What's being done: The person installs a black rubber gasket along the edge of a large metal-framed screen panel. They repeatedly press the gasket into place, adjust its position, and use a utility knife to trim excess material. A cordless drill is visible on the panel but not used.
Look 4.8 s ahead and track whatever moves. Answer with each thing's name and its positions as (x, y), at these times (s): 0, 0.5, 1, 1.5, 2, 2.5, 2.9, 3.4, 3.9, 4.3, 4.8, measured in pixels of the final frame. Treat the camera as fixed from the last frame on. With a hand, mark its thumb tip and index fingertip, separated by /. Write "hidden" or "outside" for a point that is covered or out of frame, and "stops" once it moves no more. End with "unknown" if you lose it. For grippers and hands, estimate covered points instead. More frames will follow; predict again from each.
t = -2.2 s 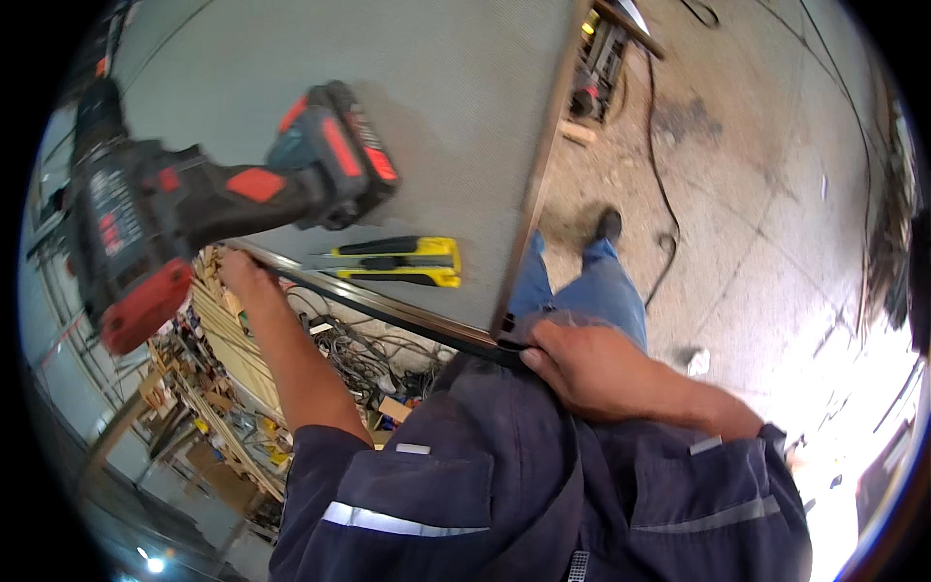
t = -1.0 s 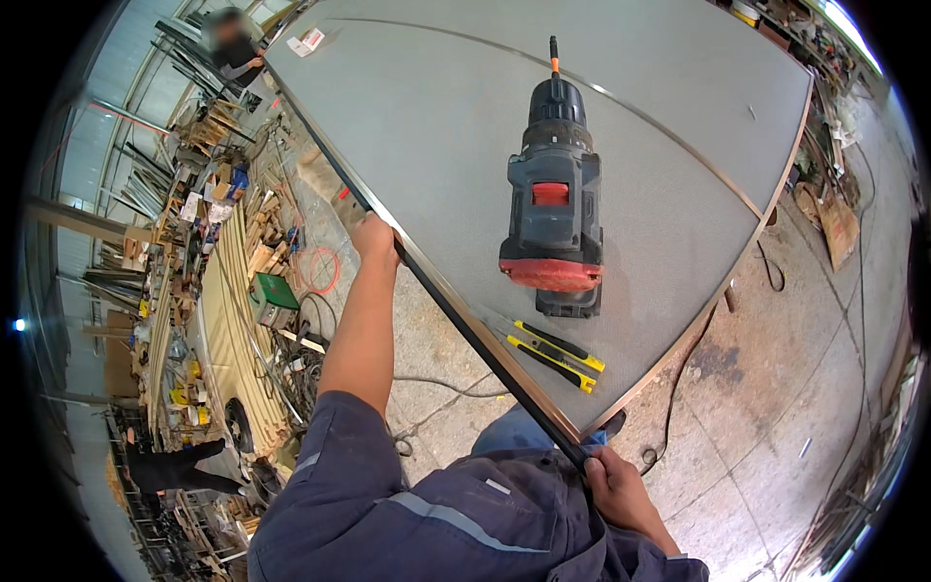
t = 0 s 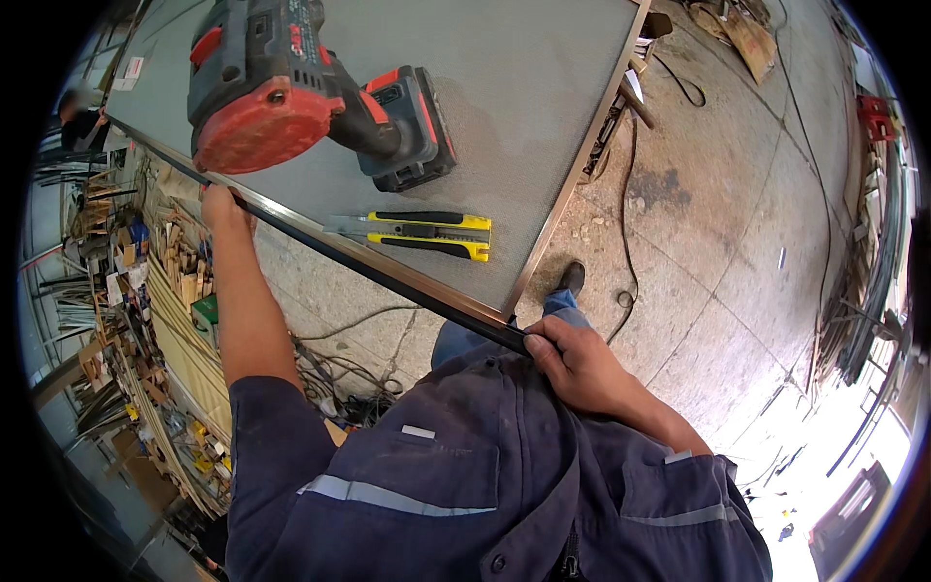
black rubber gasket strip: (313, 242) (314, 237) (282, 196) (248, 184) (196, 153) (184, 142) (173, 143) (170, 139) (251, 172) (303, 223) (316, 232)
left hand: (223, 176)/(226, 172) (221, 173)/(221, 170) (223, 167)/(241, 160) (206, 158)/(222, 152) (172, 143)/(186, 144) (156, 136)/(169, 132) (153, 135)/(165, 132) (149, 133)/(159, 133) (200, 151)/(216, 153) (220, 174)/(243, 177) (234, 183)/(251, 183)
right hand: (532, 344)/(535, 343) (531, 331)/(539, 336) (564, 330)/(565, 328) (600, 306)/(597, 325) (646, 306)/(625, 315) (652, 340)/(632, 331) (635, 293)/(629, 290) (631, 301)/(629, 295) (643, 370)/(636, 363) (567, 342)/(565, 323) (541, 327)/(542, 329)

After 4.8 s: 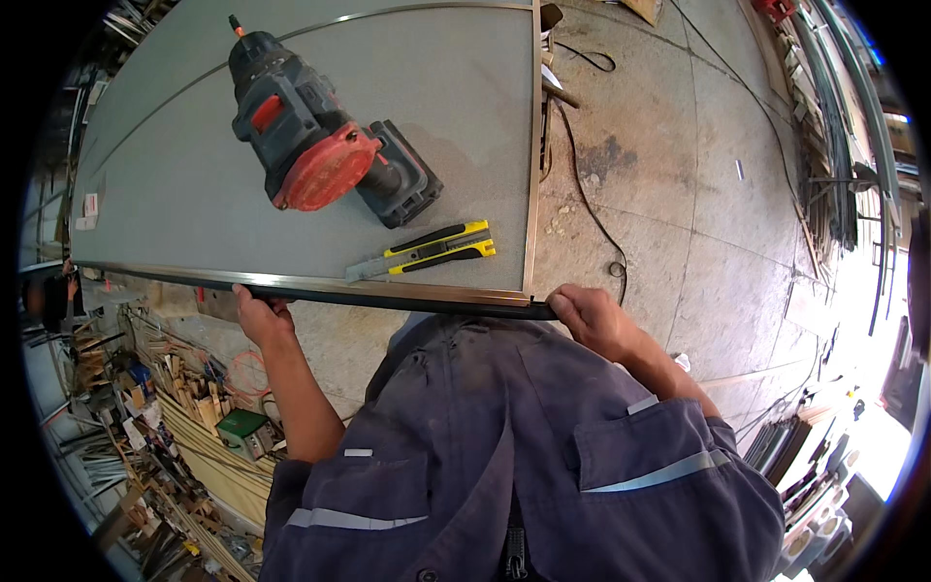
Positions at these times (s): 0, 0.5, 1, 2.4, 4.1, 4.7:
black rubber gasket strip: (332, 298) (331, 302) (289, 287) (303, 287) (178, 273) (177, 263)
left hand: (234, 283)/(250, 279) (233, 284)/(246, 281) (234, 280)/(247, 271) (219, 271)/(234, 271) (150, 268)/(162, 266) (141, 265)/(154, 260)
right hand: (555, 304)/(556, 308) (545, 302)/(556, 309) (557, 306)/(554, 304) (528, 308)/(527, 319) (593, 265)/(606, 266) (643, 271)/(664, 251)

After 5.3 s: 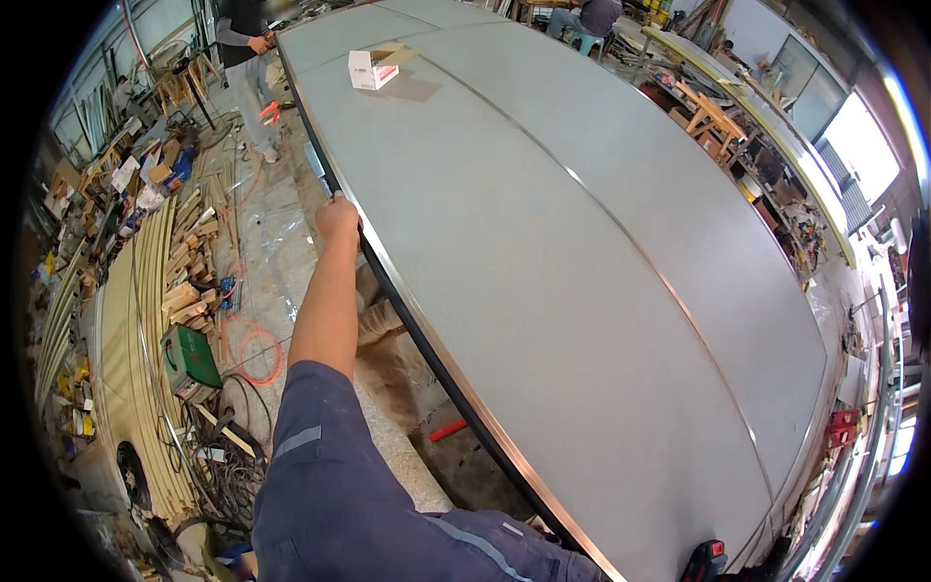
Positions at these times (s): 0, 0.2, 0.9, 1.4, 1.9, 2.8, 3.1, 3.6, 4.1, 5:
black rubber gasket strip: (386, 284) (386, 282) (412, 309) (465, 409) (488, 419) (487, 369) (489, 366) (495, 442) (514, 473) (537, 417)
left hand: (337, 191)/(345, 202) (342, 184)/(354, 199) (448, 358)/(454, 362) (567, 515)/(563, 510) (612, 564)/(604, 562) (615, 558)/(607, 566) (620, 566)/(611, 573) outside outside outside
right hand: (682, 579)/(682, 577) (682, 569)/(681, 567) outside outside outside outside outside outside outside outside

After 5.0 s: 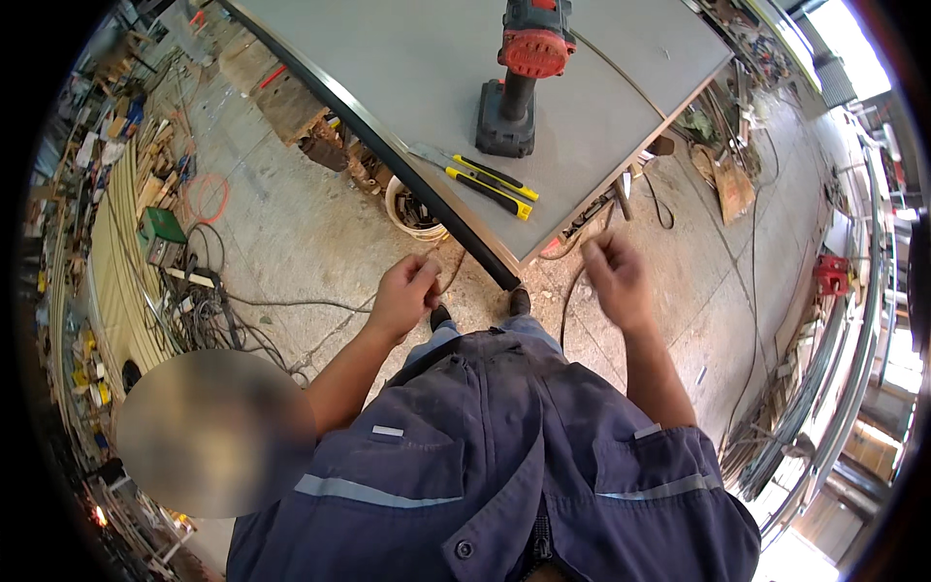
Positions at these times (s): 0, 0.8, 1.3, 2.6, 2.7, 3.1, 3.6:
black and red cordless drill: (524, 70) (548, 53) (719, 287) (634, 284) (620, 303) (551, 294) (438, 226)
left hand: (434, 263)/(439, 273) (476, 347)/(478, 347) (490, 315)/(484, 316) (403, 255)/(405, 265) (393, 250)/(395, 261) (337, 196)/(341, 203) (252, 94)/(253, 96)
right hand: (581, 247)/(581, 252) (523, 66)/(525, 46) (707, 287)/(701, 276) (629, 304)/(619, 273) (614, 315)/(609, 284) (545, 322)/(541, 284) (441, 266)/(467, 228)

